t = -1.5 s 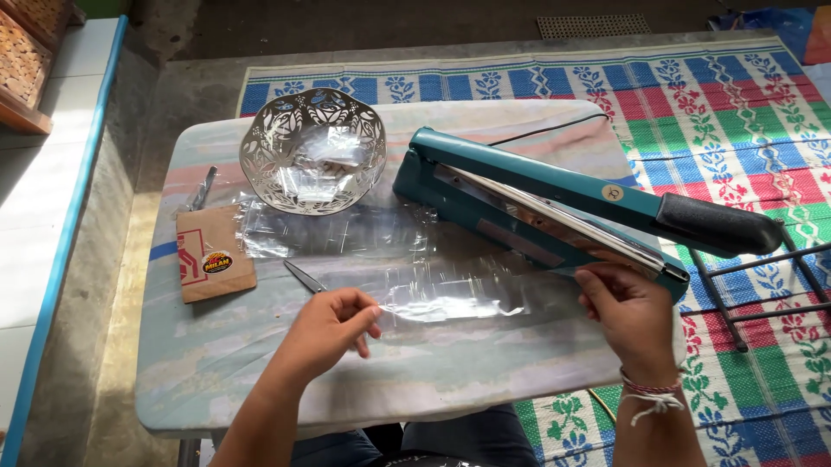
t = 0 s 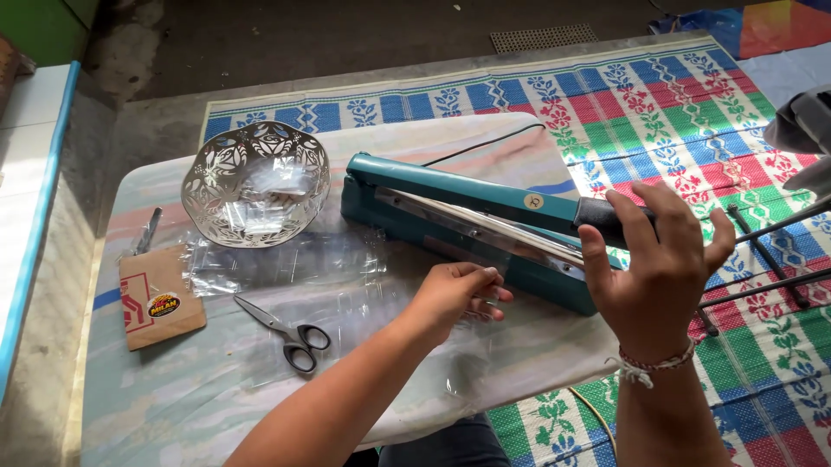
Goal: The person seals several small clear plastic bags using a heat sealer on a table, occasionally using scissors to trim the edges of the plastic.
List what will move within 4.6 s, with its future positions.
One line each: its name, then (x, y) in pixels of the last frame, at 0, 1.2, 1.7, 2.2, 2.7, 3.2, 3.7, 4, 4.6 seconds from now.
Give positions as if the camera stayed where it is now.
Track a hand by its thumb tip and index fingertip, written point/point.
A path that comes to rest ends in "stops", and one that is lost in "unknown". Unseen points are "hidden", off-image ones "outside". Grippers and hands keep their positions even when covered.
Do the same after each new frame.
teal heat sealer: (500, 227) (475, 230) stops
clear plastic bag: (473, 324) (463, 326) (463, 343) (466, 336) (467, 341) (466, 342) (464, 338) (465, 336) (465, 329)
left hand: (494, 271)/(501, 282) (476, 329)/(476, 334) (454, 399)/(457, 391) (448, 419)/(459, 408) (443, 434)/(459, 422) (431, 445)/(449, 435) (422, 452)/(457, 434) (440, 413)/(461, 418) (445, 388)/(444, 410)
right hand: (585, 225)/(609, 200) (585, 227)/(580, 222) (586, 229)/(575, 221) (587, 231)/(576, 222) (587, 231)/(578, 226) (589, 231)/(581, 230) (590, 229)/(581, 228) (589, 227)/(579, 226) (587, 238)/(595, 223)

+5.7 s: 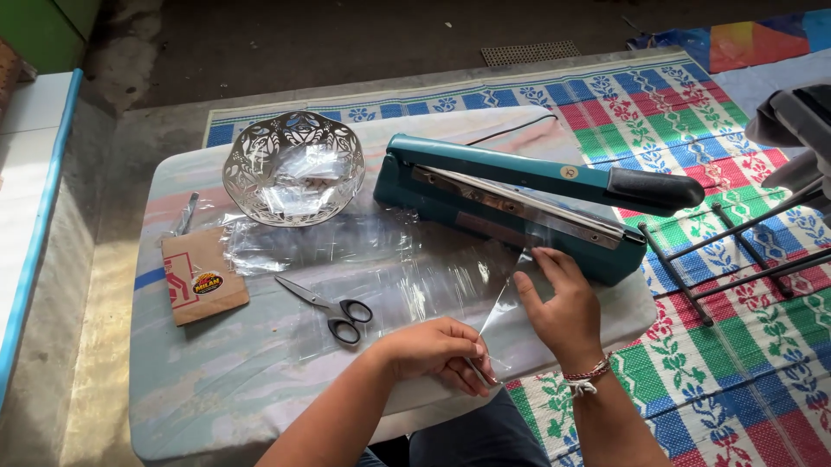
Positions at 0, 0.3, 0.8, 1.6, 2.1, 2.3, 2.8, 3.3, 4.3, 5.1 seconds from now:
clear plastic bag: (514, 305) (518, 307) (433, 284) (326, 246) (323, 245) (323, 245) (323, 245) (323, 245) hidden hidden
clear plastic bag: hidden hidden hidden hidden hidden hidden hidden (427, 292) (496, 274) (506, 290)
left hand: (482, 352)/(486, 371) (478, 356)/(478, 372) (348, 347)/(348, 365) (254, 248)/(234, 257) (205, 235)/(190, 244) (251, 257)/(247, 256) (354, 283)/(330, 249) (394, 332)/(390, 285) (506, 270)/(506, 269) (521, 226)/(524, 240)
right hand: (520, 276)/(532, 251) (535, 283)/(543, 257) (497, 269)/(501, 237) (404, 268)/(409, 242) (437, 292)/(450, 260) (456, 293)/(469, 264) (475, 293)/(493, 268) (498, 291)/(496, 278) (526, 247)/(528, 236) (620, 187)/(634, 171)

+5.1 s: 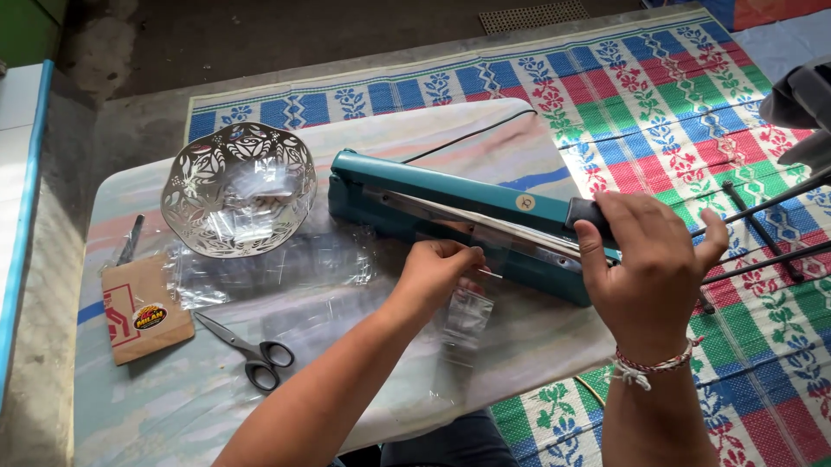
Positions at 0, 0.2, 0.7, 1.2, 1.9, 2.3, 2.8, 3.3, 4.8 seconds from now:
clear plastic bag: (465, 322) (465, 320) (464, 324) (454, 326) (449, 334) (448, 332) (450, 332) (450, 331) (489, 329)
left hand: (482, 252)/(486, 266) (479, 252)/(486, 266) (483, 269)/(481, 279) (445, 363)/(441, 366) (419, 406)/(418, 403) (409, 419)/(415, 362) (408, 422)/(418, 372) (406, 414)/(405, 393) (452, 398)/(461, 392)
right hand: (583, 221)/(600, 200) (576, 229)/(588, 212) (575, 213)/(583, 233) (575, 217)/(567, 214) (577, 214)/(577, 228) (579, 215)/(574, 220) (579, 217)/(571, 212) (580, 216)/(572, 210) (479, 308)/(492, 282)

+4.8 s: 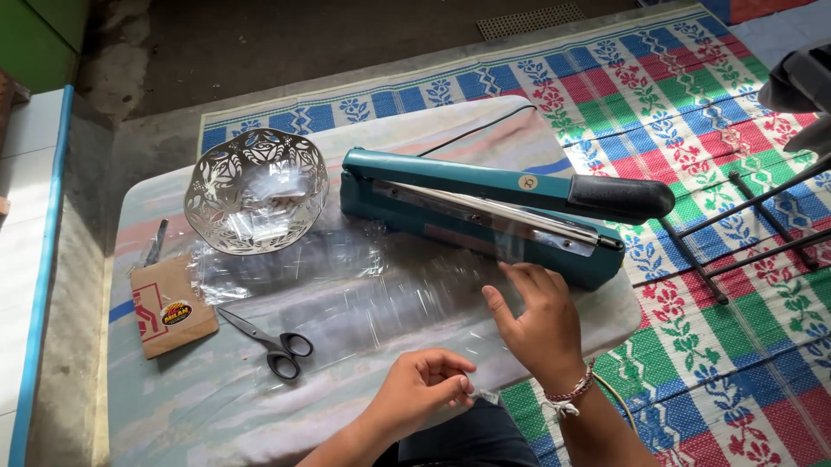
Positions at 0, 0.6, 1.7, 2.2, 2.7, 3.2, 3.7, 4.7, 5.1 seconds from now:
teal heat sealer: (487, 213) (487, 213) (487, 213) (487, 213) (477, 213) stops
clear plastic bag: (499, 311) (454, 336) (477, 293) (476, 292) (476, 294) (474, 296) (474, 296) (474, 318) (474, 316)
left hand: (466, 379)/(475, 373) (443, 304)/(448, 302) (491, 236)/(497, 244) (490, 228)/(492, 240) (489, 230)/(492, 240) (495, 235)/(496, 243) (489, 269)/(490, 268) (447, 387)/(461, 393) (443, 403)/(455, 395)
right hand: (489, 290)/(500, 266) (464, 375)/(456, 391) (524, 255)/(514, 261) (608, 212)/(618, 195) (586, 203)/(596, 185) (572, 200)/(586, 197) (573, 197)/(568, 200) (576, 200)/(579, 219) (576, 200)/(575, 208)

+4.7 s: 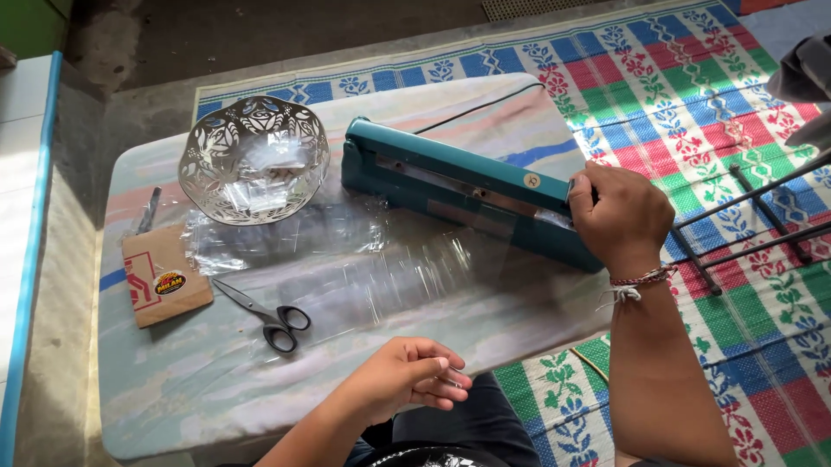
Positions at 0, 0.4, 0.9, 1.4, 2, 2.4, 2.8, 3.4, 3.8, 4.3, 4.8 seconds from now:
teal heat sealer: (474, 193) (475, 192) (476, 190) (476, 192) (476, 191) (479, 190) (493, 189) stops
clear plastic bag: (475, 296) (475, 293) (475, 292) (476, 296) (475, 297) (478, 297) (481, 300) (482, 307) (484, 313) (398, 303) (291, 250)
left hand: (446, 363)/(460, 370) (442, 378)/(453, 372) (441, 383)/(455, 377) (442, 388)/(457, 382) (445, 386)/(460, 380) (444, 385)/(459, 381) (445, 364)/(457, 382) (445, 364)/(456, 387) (442, 374)/(456, 394) (320, 365)/(345, 379) (214, 273)/(220, 285)
right hand: (585, 178)/(586, 198) (585, 178)/(582, 187) (588, 179)/(578, 181) (588, 179)/(579, 181) (585, 178)/(581, 177) (567, 224)/(603, 184) (538, 245)/(576, 208) (467, 280)/(478, 252) (478, 292)/(492, 267) (457, 275)/(457, 248) (391, 253)/(393, 222)

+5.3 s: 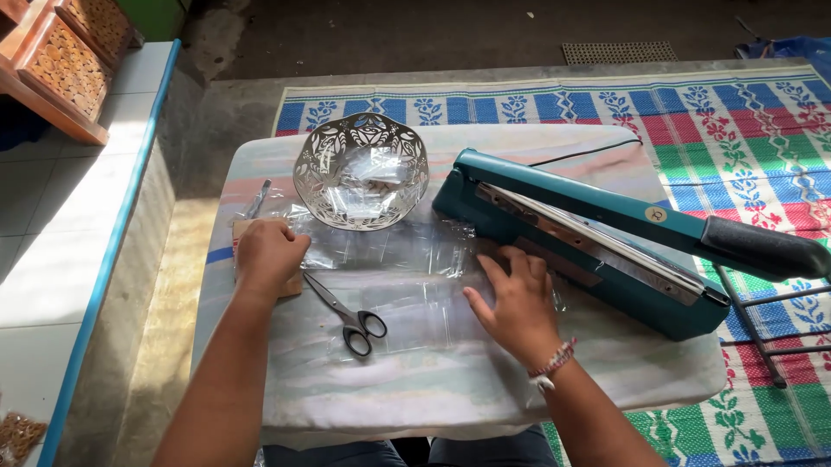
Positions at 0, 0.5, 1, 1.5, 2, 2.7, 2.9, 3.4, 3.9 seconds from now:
teal heat sealer: (595, 239) (595, 239) (595, 239) (595, 239) (595, 239) (582, 235) (570, 236) stops
clear plastic bag: hidden hidden (464, 313) (476, 312) (540, 311) (543, 328) stops
left hand: (299, 243)/(297, 250) (306, 233)/(304, 229) (406, 297)/(391, 251) (514, 328)/(520, 312) (571, 268)/(572, 268) (574, 265)/(570, 272) (573, 267)/(573, 271) (558, 345)/(560, 332) (526, 419)/(532, 412)
right hand: (468, 291)/(482, 262) (501, 332)/(515, 300) (477, 365)/(508, 317) (494, 363)/(514, 315) (561, 340)/(586, 305) (681, 267)/(719, 236) (686, 272)/(695, 252) (690, 254)/(685, 235) (694, 259)/(683, 240)

